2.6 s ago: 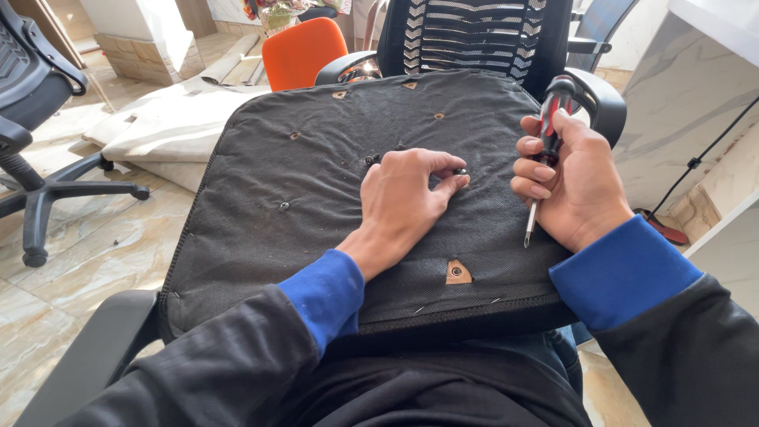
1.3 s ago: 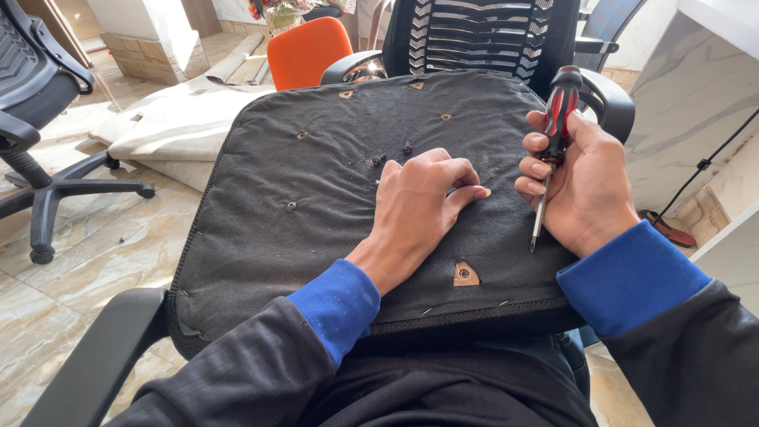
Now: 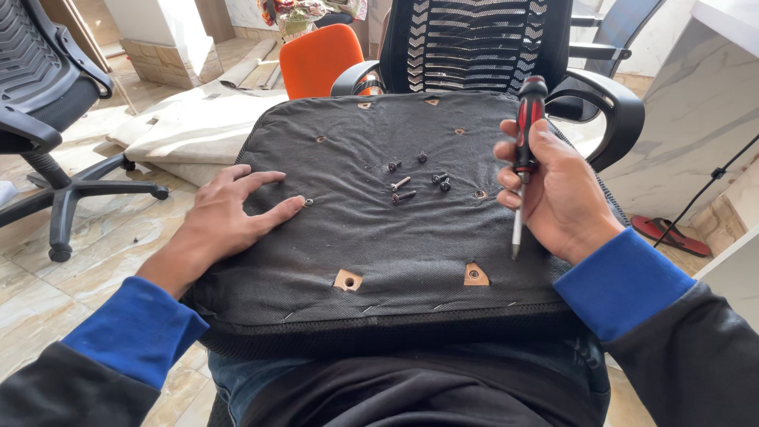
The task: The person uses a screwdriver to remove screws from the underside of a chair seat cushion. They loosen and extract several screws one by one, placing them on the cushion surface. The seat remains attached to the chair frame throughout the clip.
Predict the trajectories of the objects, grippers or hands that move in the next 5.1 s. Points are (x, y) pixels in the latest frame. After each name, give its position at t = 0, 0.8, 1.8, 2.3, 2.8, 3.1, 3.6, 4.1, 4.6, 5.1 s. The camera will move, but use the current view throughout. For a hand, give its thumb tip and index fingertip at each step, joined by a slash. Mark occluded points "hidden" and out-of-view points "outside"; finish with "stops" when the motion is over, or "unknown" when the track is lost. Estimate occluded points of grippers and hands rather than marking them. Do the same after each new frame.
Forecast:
red and black screwdriver: (525, 157) (314, 110) (290, 115) (293, 116) (309, 112) (300, 114) (299, 106) (307, 104) (294, 109) (301, 117)
left hand: (302, 206)/(275, 171) (296, 212)/(294, 196) (305, 210)/(296, 196) (308, 208)/(293, 201) (308, 213)/(293, 202) (311, 224)/(284, 177) (309, 201)/(301, 182) (317, 194)/(315, 185) (314, 205)/(313, 184) (294, 220)/(291, 180)
right hand: (538, 119)/(502, 126) (314, 96)/(299, 81) (309, 88)/(273, 112) (312, 89)/(272, 116) (328, 89)/(292, 112) (324, 90)/(282, 116) (322, 95)/(285, 122) (295, 101)/(333, 36) (263, 84)/(286, 10) (288, 96)/(310, 21)

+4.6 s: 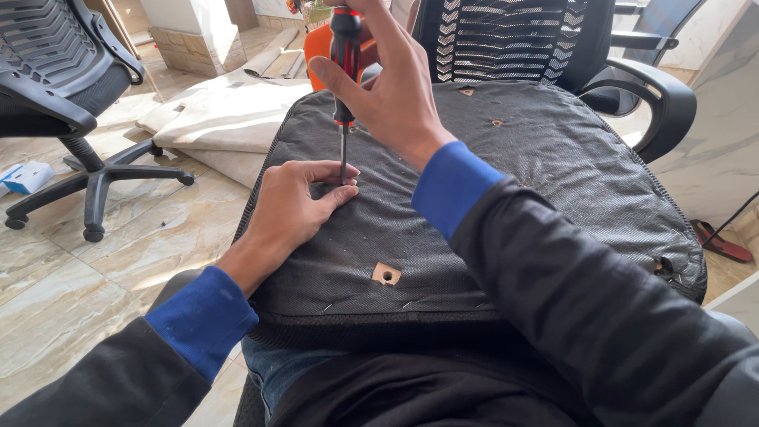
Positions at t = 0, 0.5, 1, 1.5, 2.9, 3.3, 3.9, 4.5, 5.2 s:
red and black screwdriver: (344, 93) (350, 101) (333, 106) (352, 105) (347, 104) (356, 101) (349, 101) (349, 92) (363, 89)
left hand: (355, 191)/(353, 171) (333, 207)/(328, 167) (328, 197)/(314, 161) (326, 195)/(315, 169) (315, 180)/(257, 158) (321, 179)/(259, 154) (319, 178)/(254, 151) (315, 172)/(264, 155) (309, 176)/(258, 150)
right hand: (315, 66)/outside (338, 79)/(367, 0) (329, 84)/(334, 12) (349, 87)/(367, 18) (335, 88)/(368, 8) (355, 71)/outside (342, 76)/(363, 7) (326, 75)/outside (345, 69)/outside

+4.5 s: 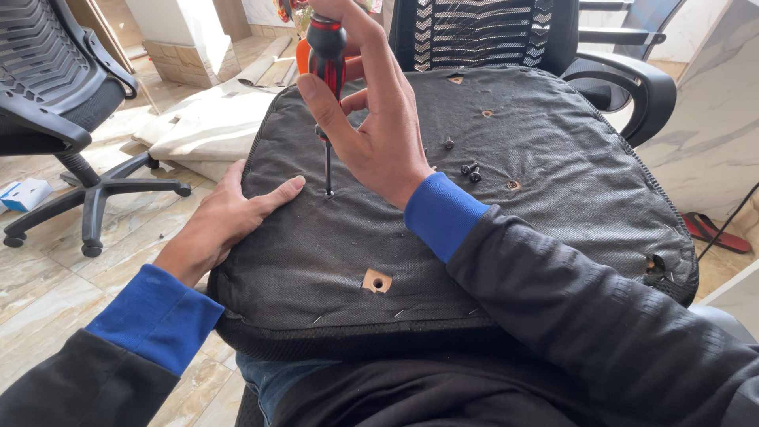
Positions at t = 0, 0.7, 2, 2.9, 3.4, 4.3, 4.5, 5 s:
red and black screwdriver: (326, 101) (341, 97) (341, 102) (344, 102) (337, 107) (343, 126) stops
black chair seat cushion: (445, 200) (445, 201) (437, 201) (445, 205) (446, 209) (410, 219) (409, 220) (402, 224)
silver-headed screw: (328, 195) (329, 191) (326, 192) (332, 198) (335, 209) (298, 222) (296, 222) (292, 224)
left hand: (300, 182)/(248, 166) (294, 186)/(242, 161) (290, 188)/(246, 157) (287, 195)/(250, 168) (278, 214)/(234, 176) (248, 225)/(217, 196) stops
right hand: (302, 84)/(332, 5) (322, 77)/(361, 1) (324, 80)/(372, 0) (332, 72)/outside (320, 84)/(355, 9) (342, 99)/(384, 32) (341, 95)/(387, 30) (336, 103)/(382, 32)

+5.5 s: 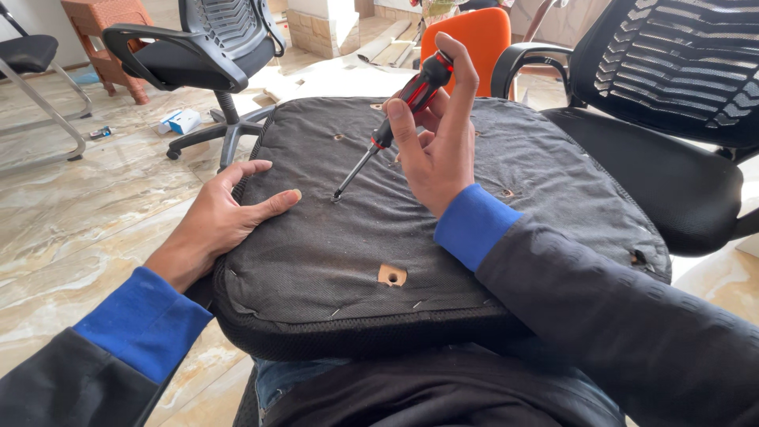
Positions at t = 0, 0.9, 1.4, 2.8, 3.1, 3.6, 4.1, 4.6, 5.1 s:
red and black screwdriver: (393, 122) (382, 111) (386, 88) (566, 138) (552, 136) (556, 130) (529, 111) (511, 110) (507, 125)
black chair seat cushion: (432, 212) (437, 199) (438, 187) (419, 208) (420, 201) (409, 198) (390, 195) (370, 194) (364, 202)
silver-headed screw: (336, 198) (344, 175) (342, 168) stops
left hand: (297, 199)/(273, 168) (301, 204)/(276, 172) (298, 204)/(268, 169) (258, 191)/(265, 191) (261, 190)/(268, 192) (252, 187)/(255, 179) (209, 198)/(221, 193) (190, 197)/(199, 210) (206, 198)/(190, 204)
right hand: (394, 102)/(450, 48) (375, 101)/(423, 37) (393, 77)/(433, 14) (549, 145)/(548, 171) (539, 140)/(536, 163) (537, 137)/(530, 145) (511, 117)/(508, 135) (494, 117)/(492, 133) (493, 132)/(487, 147)

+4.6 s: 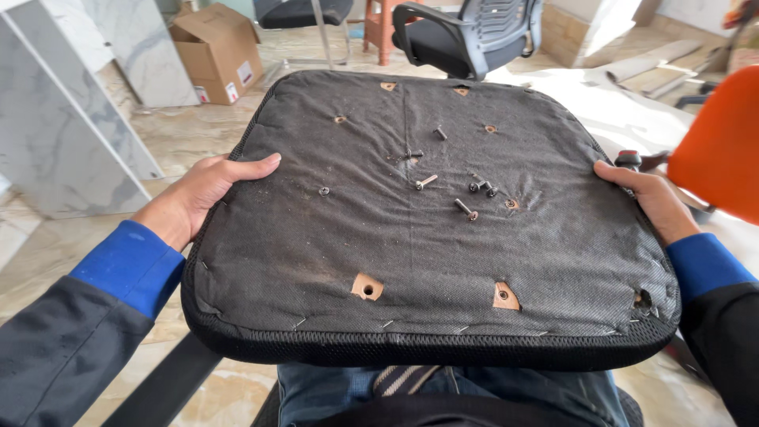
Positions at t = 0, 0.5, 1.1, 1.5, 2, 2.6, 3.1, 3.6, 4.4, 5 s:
red and black screwdriver: (627, 164) (620, 178) (646, 183) (701, 144) (357, 105) (314, 112) (323, 118) (316, 117) (319, 114) (325, 115)
black chair seat cushion: (425, 208) (415, 213) (424, 228) (397, 241) (360, 249) stops
silver-headed screw: (324, 191) (324, 191) (324, 191) (324, 191) (324, 191) (318, 205) (318, 205) (316, 208) (323, 203) (326, 203)
left hand: (272, 163)/(280, 174) (282, 168)/(275, 167) (291, 177)/(284, 173) (297, 183)/(274, 147) (307, 215)/(322, 197) (303, 218)/(319, 203) (302, 219)/(318, 203) (303, 217)/(318, 204) stops
right hand: (602, 166)/(595, 182) (597, 181)/(586, 195) (627, 184)/(619, 205) (673, 121)/(689, 122) (369, 35)/(353, 2) (304, 26)/(299, 53) (331, 38)/(316, 70) (320, 31)/(304, 52) (343, 76)/(304, 96) (347, 79)/(319, 107)

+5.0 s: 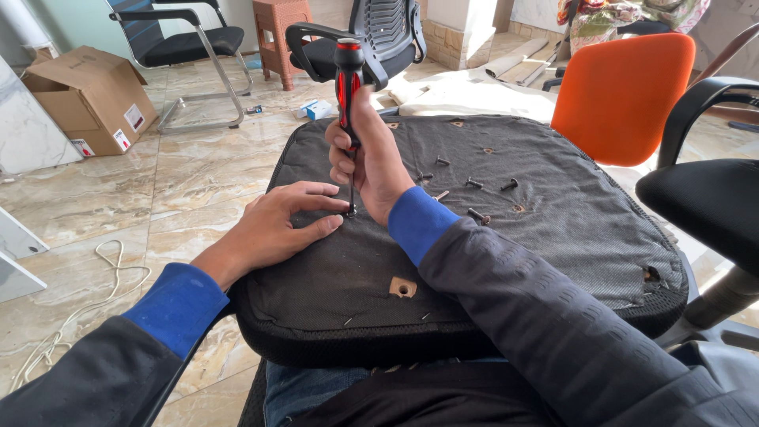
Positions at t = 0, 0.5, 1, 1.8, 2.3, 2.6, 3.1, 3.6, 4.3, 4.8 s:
red and black screwdriver: (350, 125) (348, 122) (347, 119) (369, 114) (380, 120) (366, 117) (354, 118) (361, 116) (362, 117) (406, 132)
left hand: (338, 225)/(344, 211) (332, 221)/(337, 209) (355, 203)/(344, 200) (358, 201)/(353, 195) (359, 204)/(352, 195) (356, 206)/(347, 199) (352, 208)/(341, 201) (357, 208)/(347, 202) (359, 210)/(350, 199) (351, 211)/(341, 204)
right hand: (373, 87)/(340, 119) (374, 90)/(338, 113) (367, 93)/(331, 118) (358, 101)/(391, 48) (415, 73)/(380, 92) (398, 72)/(356, 96) (372, 84)/(344, 108) (380, 87)/(351, 109) (390, 83)/(343, 113) (435, 75)/(396, 100)

